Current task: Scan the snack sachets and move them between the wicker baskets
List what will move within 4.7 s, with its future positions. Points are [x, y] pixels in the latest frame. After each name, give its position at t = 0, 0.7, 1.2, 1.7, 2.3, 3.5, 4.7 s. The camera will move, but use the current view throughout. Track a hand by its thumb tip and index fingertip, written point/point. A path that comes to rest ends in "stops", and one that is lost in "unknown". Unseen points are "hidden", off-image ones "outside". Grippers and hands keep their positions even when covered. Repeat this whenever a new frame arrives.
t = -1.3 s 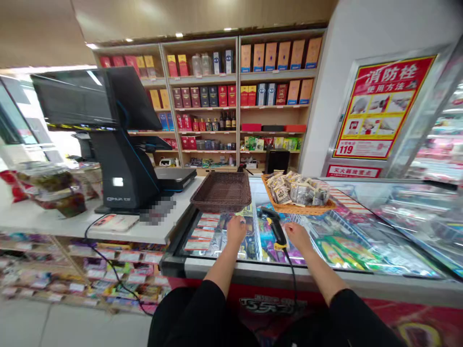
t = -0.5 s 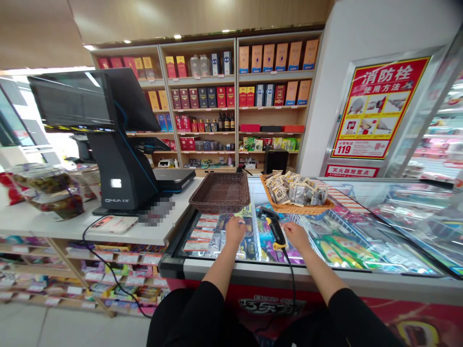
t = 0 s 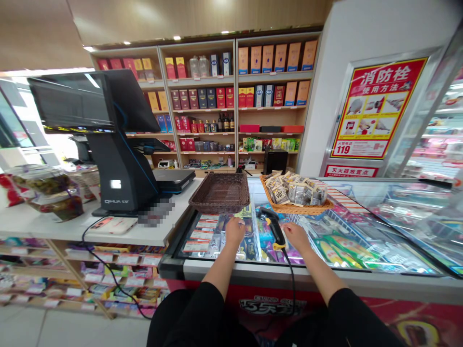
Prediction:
black and yellow barcode scanner: [275, 224] [275, 224] [282, 226] [312, 220] [316, 221] [284, 227] [284, 234]
left hand: [240, 225]/[244, 224] [241, 225]/[245, 225] [240, 225]/[245, 225] [249, 220]/[254, 219] [295, 195]/[289, 190] [254, 209]/[251, 207] [256, 212]/[254, 209]
right hand: [286, 227]/[280, 229] [281, 226]/[278, 229] [275, 225]/[278, 229] [307, 216]/[307, 221] [313, 217]/[313, 220] [279, 223]/[279, 227] [278, 232]/[278, 234]

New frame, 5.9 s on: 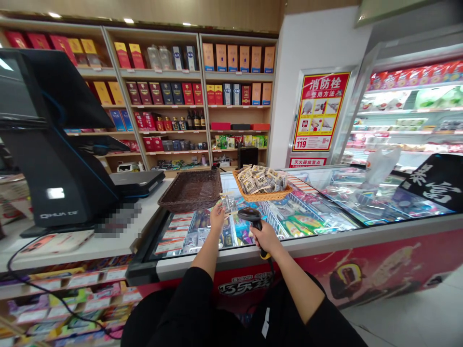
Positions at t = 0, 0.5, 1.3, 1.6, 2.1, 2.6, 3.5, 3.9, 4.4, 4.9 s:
black and yellow barcode scanner: [255, 225] [268, 206] [283, 197] [283, 198] [250, 198] [235, 205] [273, 196] [277, 199] [268, 197] [235, 201]
snack sachet: [225, 204] [212, 189] [195, 201] stops
snack sachet: hidden hidden hidden hidden [220, 179] [215, 184] [209, 190] [209, 190] [209, 190] hidden
snack sachet: hidden hidden hidden hidden hidden hidden hidden hidden [230, 176] [216, 181]
left hand: [227, 205]/[224, 203] [208, 194]/[207, 188] [268, 180]/[256, 174] [262, 178]/[254, 172] [221, 181]/[218, 179] [215, 184]/[213, 180] [232, 182]/[234, 177] [256, 186]/[249, 180] [235, 178]/[232, 177] [217, 184]/[215, 183]
right hand: [249, 227]/[252, 229] [261, 208]/[264, 210] [279, 196]/[281, 201] [278, 196]/[281, 201] [244, 201]/[246, 203] [230, 211]/[232, 211] [268, 194]/[271, 198] [272, 198]/[275, 202] [263, 197]/[266, 201] [231, 206]/[232, 208]

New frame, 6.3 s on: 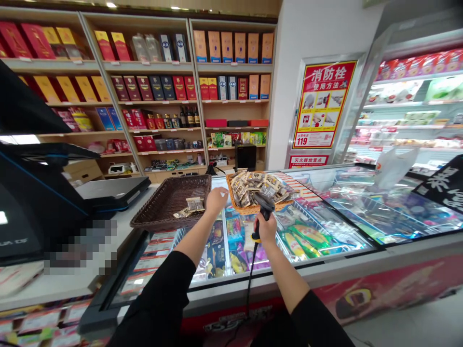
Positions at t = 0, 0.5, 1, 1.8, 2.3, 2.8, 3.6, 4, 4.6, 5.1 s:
black and yellow barcode scanner: [263, 211] [270, 215] [236, 212] [226, 217] [258, 213] [276, 215] [233, 216] [223, 220] [231, 219] [263, 214]
snack sachet: hidden hidden [209, 187] [206, 192] [186, 199] [194, 201] hidden hidden hidden hidden
snack sachet: hidden hidden hidden hidden hidden [265, 189] [202, 193] [204, 193] [199, 195] [198, 198]
left hand: [226, 193]/[228, 193] [245, 197]/[243, 196] [211, 194]/[209, 195] [208, 198]/[208, 196] [196, 199]/[185, 189] [263, 195]/[260, 191] [204, 198]/[198, 199] [204, 199]/[199, 199] [196, 202]/[195, 195] [235, 198]/[231, 197]
right hand: [256, 212]/[258, 216] [264, 215]/[267, 219] [230, 218]/[232, 219] [223, 225]/[224, 224] [252, 212]/[255, 217] [270, 214]/[272, 219] [227, 221]/[230, 223] [219, 228]/[221, 227] [224, 225]/[227, 228] [258, 213]/[262, 217]

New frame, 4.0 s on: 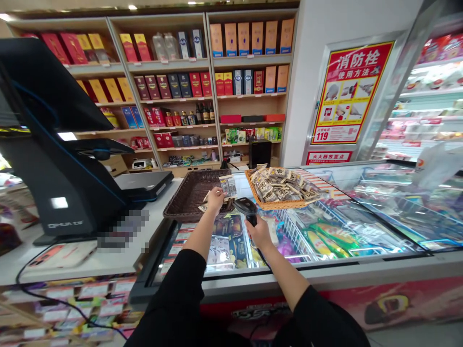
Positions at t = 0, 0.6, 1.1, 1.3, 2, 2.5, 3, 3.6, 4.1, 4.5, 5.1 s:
black and yellow barcode scanner: [249, 213] [256, 212] [289, 209] [291, 210] [251, 209] [246, 213] [267, 210] [291, 207] [292, 208] [264, 208] [250, 212]
snack sachet: hidden hidden hidden hidden [225, 186] [227, 186] [224, 187] [220, 196] [220, 196] hidden hidden
left hand: [228, 192]/[223, 192] [220, 195]/[218, 188] [257, 193]/[253, 191] [260, 195]/[256, 192] [228, 189]/[225, 186] [228, 189]/[226, 183] [222, 189]/[217, 181] [257, 186]/[257, 181] [261, 184]/[258, 181] [229, 188]/[227, 185] [230, 190]/[228, 187]
right hand: [245, 221]/[247, 220] [250, 218]/[253, 221] [284, 208]/[288, 212] [283, 210]/[287, 215] [248, 216]/[250, 218] [244, 220]/[245, 218] unknown

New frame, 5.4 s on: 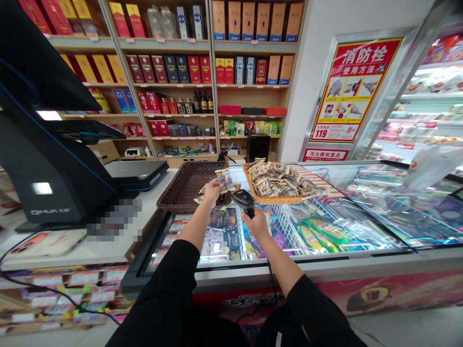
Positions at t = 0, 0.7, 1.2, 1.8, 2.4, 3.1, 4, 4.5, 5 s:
black and yellow barcode scanner: [246, 205] [282, 200] [280, 200] [276, 204] [260, 205] [262, 205] [290, 200] [289, 202] [244, 203]
snack sachet: [224, 179] [216, 186] [216, 186] hidden hidden hidden hidden hidden hidden
snack sachet: hidden hidden hidden hidden [228, 178] [224, 180] [220, 186] [220, 186] hidden
snack sachet: hidden hidden hidden hidden hidden hidden hidden [249, 178] [225, 181]
left hand: [226, 184]/[225, 179] [239, 184]/[244, 179] [240, 190]/[239, 187] unknown
right hand: [242, 213]/[244, 212] [276, 200]/[279, 204] [274, 200]/[276, 202] [269, 205]/[273, 208] [253, 210]/[255, 214] [256, 211]/[257, 213] [285, 200]/[287, 205] [281, 203]/[283, 207] [242, 210]/[243, 211]

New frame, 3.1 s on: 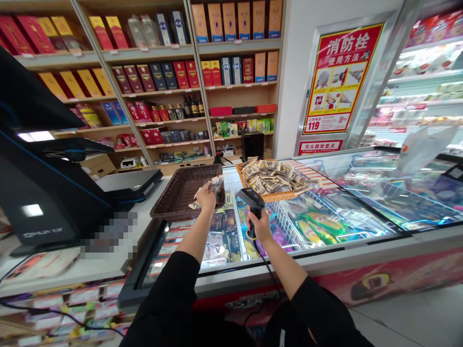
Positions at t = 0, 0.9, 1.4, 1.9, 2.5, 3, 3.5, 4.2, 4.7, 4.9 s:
black and yellow barcode scanner: [255, 205] [284, 197] [281, 199] [238, 205] [239, 205] [269, 199] [287, 198] [279, 200] [245, 206] [246, 206]
snack sachet: hidden hidden [241, 179] [218, 184] [217, 185] [207, 194] [210, 191] hidden hidden hidden
snack sachet: hidden hidden hidden hidden hidden hidden hidden [235, 175] [224, 185] [224, 184]
left hand: [215, 191]/[216, 183] [264, 187]/[259, 184] [242, 181]/[239, 178] [218, 186]/[215, 184] [217, 186]/[214, 182] [203, 193]/[205, 186] [259, 180]/[256, 177] [237, 179]/[233, 176] [226, 187]/[221, 185] [225, 188]/[221, 185]
right hand: [248, 212]/[250, 214] [278, 198]/[281, 202] [274, 201]/[277, 204] [235, 212]/[237, 212] [237, 213]/[238, 214] [264, 202]/[267, 205] [281, 199]/[284, 203] [272, 203]/[275, 206] [242, 215]/[244, 214] [243, 215]/[244, 214]

